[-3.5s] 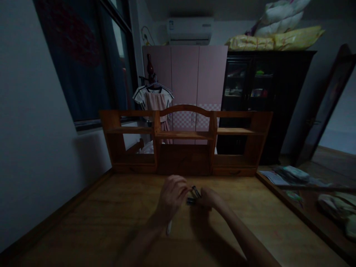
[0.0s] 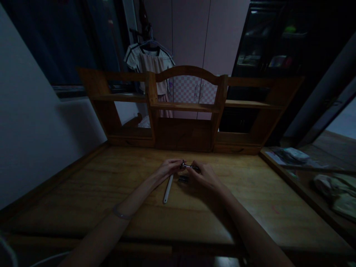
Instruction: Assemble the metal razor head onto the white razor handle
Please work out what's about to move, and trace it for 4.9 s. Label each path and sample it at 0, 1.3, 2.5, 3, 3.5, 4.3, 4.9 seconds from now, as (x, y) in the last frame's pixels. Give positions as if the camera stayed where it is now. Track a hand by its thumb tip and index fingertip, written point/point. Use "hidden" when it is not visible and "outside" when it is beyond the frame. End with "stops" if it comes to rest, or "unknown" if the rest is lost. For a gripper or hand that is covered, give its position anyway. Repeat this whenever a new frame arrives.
metal razor handle with dark grip: (193, 168) (208, 158) (216, 153) (104, 245) (184, 156) (205, 154) (199, 161)
long slim white handle: (168, 188) (168, 188) (168, 188) (168, 188) (168, 188) (168, 188) (164, 165)
small dark razor head cartridge: (182, 164) (185, 167) hidden (184, 174) stops
right hand: (190, 169)/(193, 172) (204, 156)/(207, 163) (207, 157)/(209, 156) (127, 226)/(122, 224) (185, 161)/(182, 149) (205, 157)/(205, 157) (200, 162)/(200, 163)

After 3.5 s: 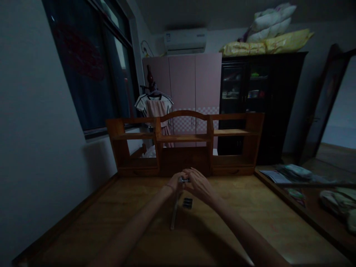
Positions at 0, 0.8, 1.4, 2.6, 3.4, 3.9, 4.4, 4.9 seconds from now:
metal razor handle with dark grip: (186, 180) (204, 177) (199, 184) (199, 183) (201, 180) stops
long slim white handle: (175, 211) (175, 211) (171, 190) (172, 179) (180, 180) stops
left hand: (190, 183)/(192, 181) (181, 194)/(181, 186) (179, 184)/(179, 184) (175, 179)/(177, 176) (180, 185)/(184, 179) stops
right hand: (187, 185)/(184, 175) (204, 180)/(204, 181) (200, 186)/(201, 186) (198, 185)/(197, 184) (200, 183)/(201, 185) stops

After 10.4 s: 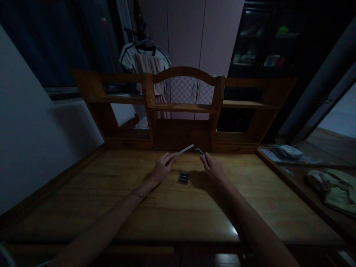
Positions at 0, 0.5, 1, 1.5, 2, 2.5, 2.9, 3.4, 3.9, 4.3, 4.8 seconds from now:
right hand: (201, 158)/(202, 159) (203, 158)/(202, 168) (204, 157)/(204, 166) (202, 157)/(202, 167) (199, 161)/(200, 164) (200, 162)/(201, 164) (198, 161)/(201, 163) (200, 159)/(202, 162) (199, 160)/(202, 163) (200, 160)/(202, 163) (203, 160)/(200, 157)

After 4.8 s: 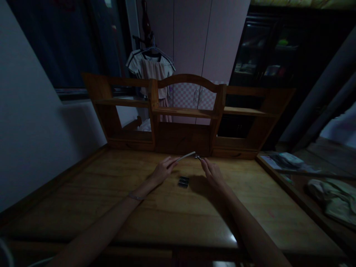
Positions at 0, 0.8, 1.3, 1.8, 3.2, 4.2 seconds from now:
left hand: (177, 164)/(180, 158) (181, 165)/(182, 164) (180, 166)/(185, 167) (179, 166)/(183, 167) (181, 166)/(183, 161) (181, 167)/(183, 161)
right hand: (204, 164)/(200, 161) (204, 164)/(201, 160) (202, 163)/(201, 164) (203, 162)/(203, 163) (206, 161)/(203, 168) (206, 160)/(205, 168)

